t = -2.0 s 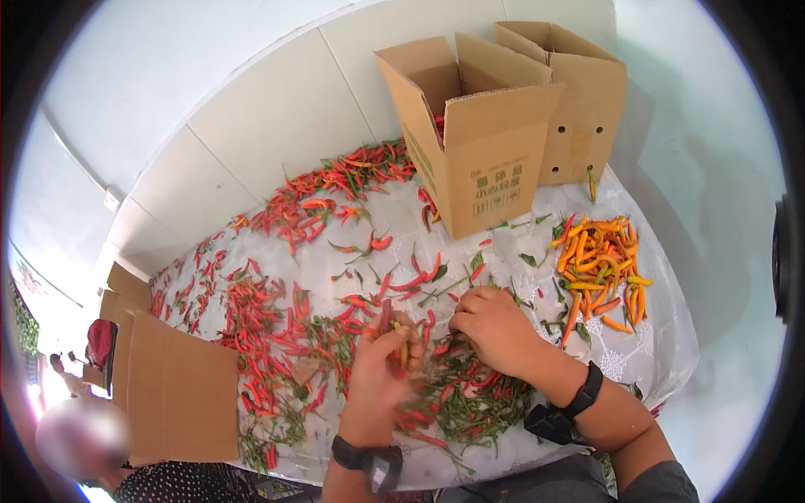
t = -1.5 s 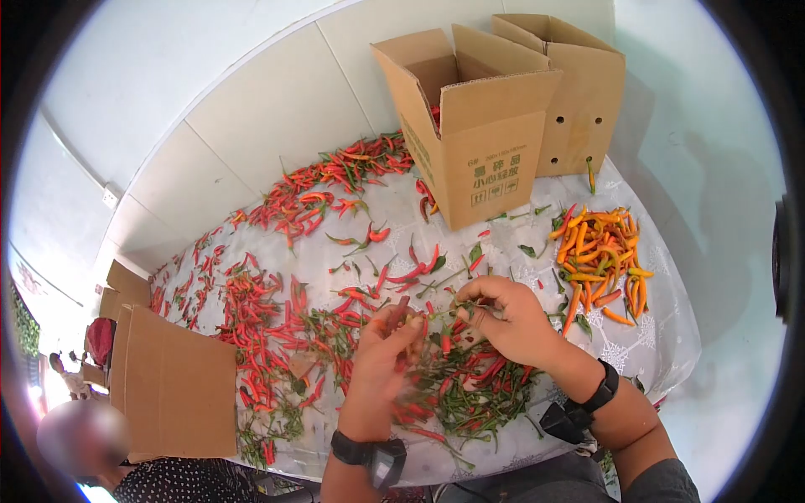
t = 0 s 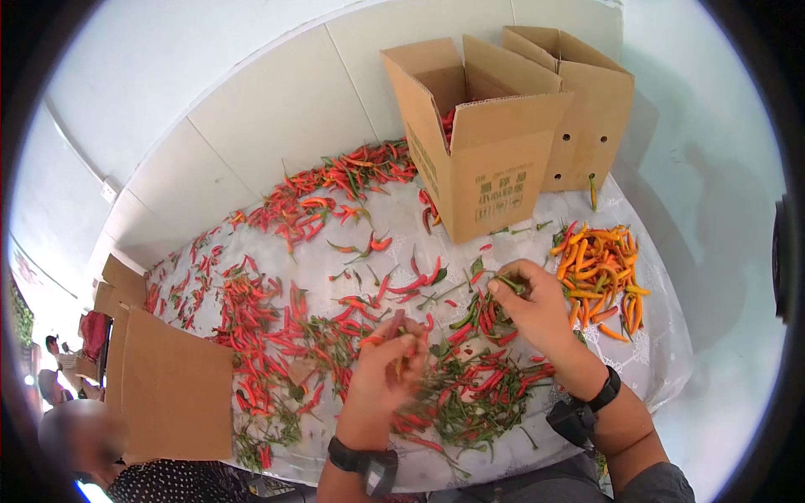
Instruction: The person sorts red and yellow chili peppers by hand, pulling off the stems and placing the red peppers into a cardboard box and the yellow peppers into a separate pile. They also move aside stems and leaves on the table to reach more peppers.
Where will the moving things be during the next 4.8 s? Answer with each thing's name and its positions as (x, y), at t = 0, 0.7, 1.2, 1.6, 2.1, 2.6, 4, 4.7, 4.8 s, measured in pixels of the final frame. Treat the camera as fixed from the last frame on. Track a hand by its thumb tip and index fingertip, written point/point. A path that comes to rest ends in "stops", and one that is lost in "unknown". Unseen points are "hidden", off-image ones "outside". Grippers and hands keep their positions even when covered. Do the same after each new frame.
bunch of dark red and orange chili peppers: (395, 343) (394, 343) (382, 342) (382, 341) (394, 344) (405, 343) (421, 353) (424, 359) (418, 356)
green chili pepper: (508, 284) (470, 332) (674, 142) hidden hidden hidden hidden hidden hidden
left hand: (408, 339)/(410, 326) (415, 336)/(410, 330) (407, 339)/(400, 331) (397, 327)/(393, 328) (412, 333)/(408, 333) (426, 337)/(420, 331) (443, 354)/(444, 347) (443, 355)/(443, 347) (436, 354)/(437, 344)
right hand: (496, 288)/(499, 279) (466, 340)/(462, 327) (662, 161)/(676, 143) (596, 63)/(597, 53) (496, 312)/(504, 298) (491, 338)/(503, 325) (461, 346)/(467, 345) (452, 372)/(452, 354) (463, 348)/(468, 331)

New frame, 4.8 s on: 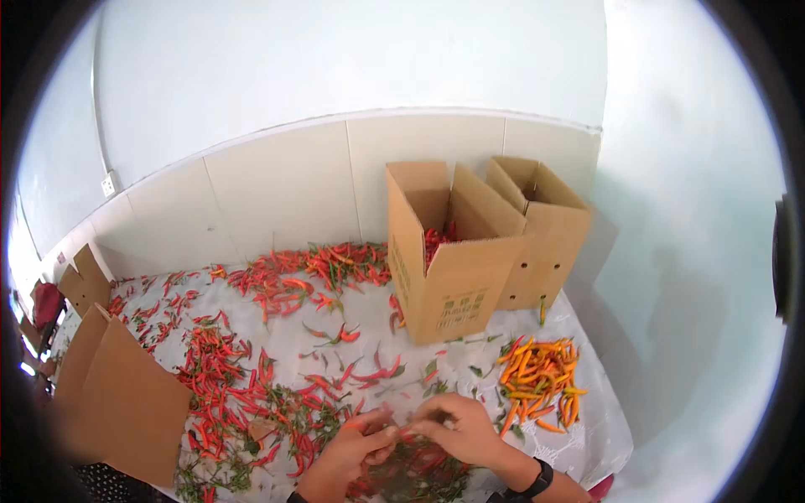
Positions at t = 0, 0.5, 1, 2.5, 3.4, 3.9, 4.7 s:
bunch of dark red and orange chili peppers: (376, 430) (344, 415) (358, 418) (374, 425) (365, 427) (356, 418) (372, 424)
red chili pepper: (405, 433) (446, 234) hidden hidden hidden hidden hidden
long red chili pepper: hidden hidden hidden (410, 422) (569, 171) hidden hidden
left hand: (393, 430)/(393, 423) (358, 411)/(358, 411) (375, 409)/(374, 410) (392, 428)/(394, 428) (354, 394)/(384, 411) (364, 406)/(373, 408) (392, 421)/(393, 420)
right hand: (417, 425)/(422, 413) (477, 235)/(493, 230) (416, 421)/(425, 412) (424, 411)/(424, 401) (566, 183)/(578, 164) (414, 425)/(416, 415) (420, 427)/(424, 417)

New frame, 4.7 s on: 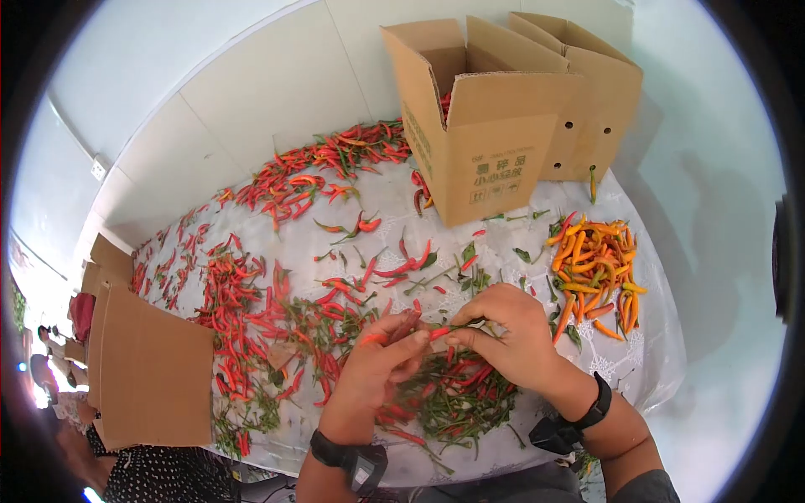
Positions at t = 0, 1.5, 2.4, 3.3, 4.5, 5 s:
bunch of dark red and orange chili peppers: (398, 336) (397, 340) (384, 340) (371, 329) (416, 333) (394, 335)
left hand: (421, 331)/(424, 327) (426, 342)/(431, 337) (423, 346)/(416, 336) (394, 323)/(391, 324) (442, 347)/(435, 329) (403, 319)/(414, 314)
right hand: (457, 338)/(462, 324) (447, 331)/(450, 320) (453, 322)/(455, 301) (526, 152)/(532, 137) (439, 326)/(448, 323) (479, 263)/(478, 256)

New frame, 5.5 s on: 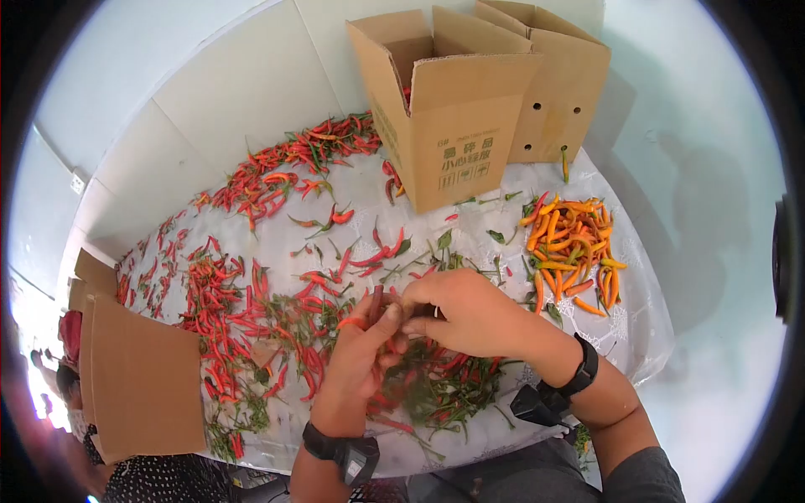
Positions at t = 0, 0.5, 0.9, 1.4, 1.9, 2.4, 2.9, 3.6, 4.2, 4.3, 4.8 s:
bunch of dark red and orange chili peppers: (376, 317) (230, 410) hidden hidden hidden hidden hidden hidden hidden hidden hidden
red chili pepper: hidden (458, 347) (458, 347) (460, 339) (432, 320) (430, 332) (437, 341) (429, 330) hidden hidden hidden
left hand: (389, 302)/(396, 301) (238, 394)/(234, 382) (295, 491)/(295, 491) outside/(367, 497) (419, 323)/(411, 297) (426, 338)/(428, 328) (434, 344)/(441, 334) (419, 340)/(428, 326) (387, 320)/(390, 320) (403, 328)/(401, 328) (435, 367)/(433, 355)
right hand: (415, 325)/(416, 309) (474, 322)/(467, 310) (487, 304)/(480, 293) (484, 335)/(478, 324) (457, 321)/(454, 311) (437, 329)/(447, 316) (442, 332)/(449, 330) (444, 338)/(442, 318) (481, 105)/(491, 93) (486, 232)/(489, 220) (494, 311)/(488, 299)

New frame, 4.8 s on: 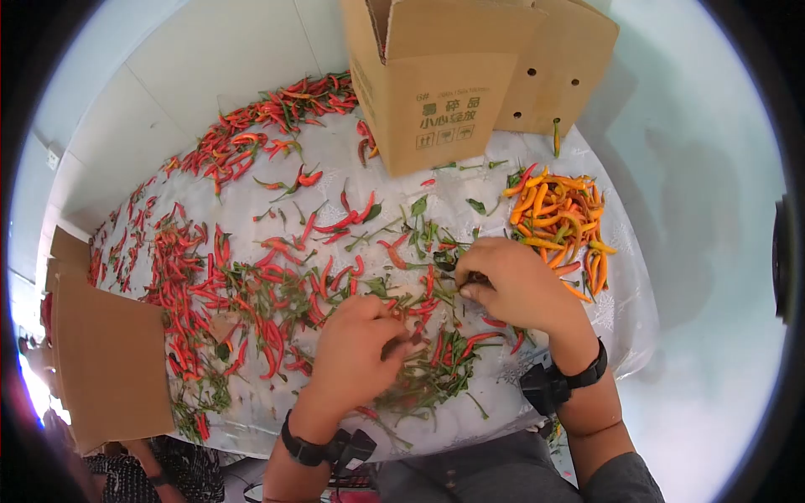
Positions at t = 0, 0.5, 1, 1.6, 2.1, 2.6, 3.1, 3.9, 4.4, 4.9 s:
handful of red chili peppers: hidden (378, 304) (398, 312) (375, 318) (393, 321) (377, 311) (377, 329) (368, 310) (349, 310) (371, 331)
orange chili pepper: hidden hidden hidden hidden (439, 293) (409, 307) (387, 328) (372, 311) (353, 309) hidden
left hand: (403, 348)/(401, 336) (378, 308)/(374, 298) (408, 336)/(410, 317) (386, 323)/(382, 304) (390, 328)/(397, 310) (370, 315)/(381, 294) (380, 328)/(388, 321) (379, 312)/(382, 309) (370, 306)/(369, 303) (392, 331)/(401, 323)
right hand: (471, 289)/(465, 275) (487, 338)/(485, 326) (476, 282)/(471, 270) (450, 342)/(443, 329) (435, 265)/(420, 271) (421, 295)/(430, 286) (397, 343)/(409, 323) (481, 274)/(477, 263) (422, 332)/(434, 312) (401, 331)/(423, 310)

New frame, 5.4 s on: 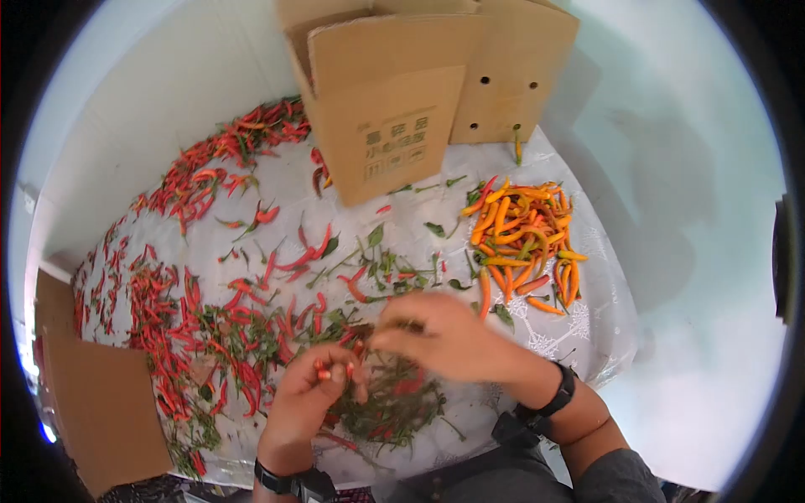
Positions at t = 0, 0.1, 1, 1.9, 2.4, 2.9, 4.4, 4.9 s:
handful of red chili peppers: (330, 372) (320, 360) (321, 354) (303, 366) (302, 362) (331, 382) hidden (290, 357)
small red chili pepper: (488, 365) (488, 365) hidden (485, 366) (430, 375) (364, 380) hidden hidden
clump of green stems and leaves: (392, 405) (392, 405) (392, 405) (392, 405) (392, 405) (392, 405) (378, 393) (373, 395)
left hand: (340, 365)/(352, 361) (327, 350)/(342, 351) (333, 352)/(341, 352) (312, 353)/(318, 351) (311, 346)/(316, 347) (328, 345)/(345, 345) unknown
right hand: (378, 344)/(383, 334) (413, 312)/(417, 294) (460, 349)/(463, 340) (483, 374)/(474, 362) (423, 386)/(413, 378) (365, 391)/(350, 375) (411, 383)/(399, 373) (383, 410)/(384, 399)

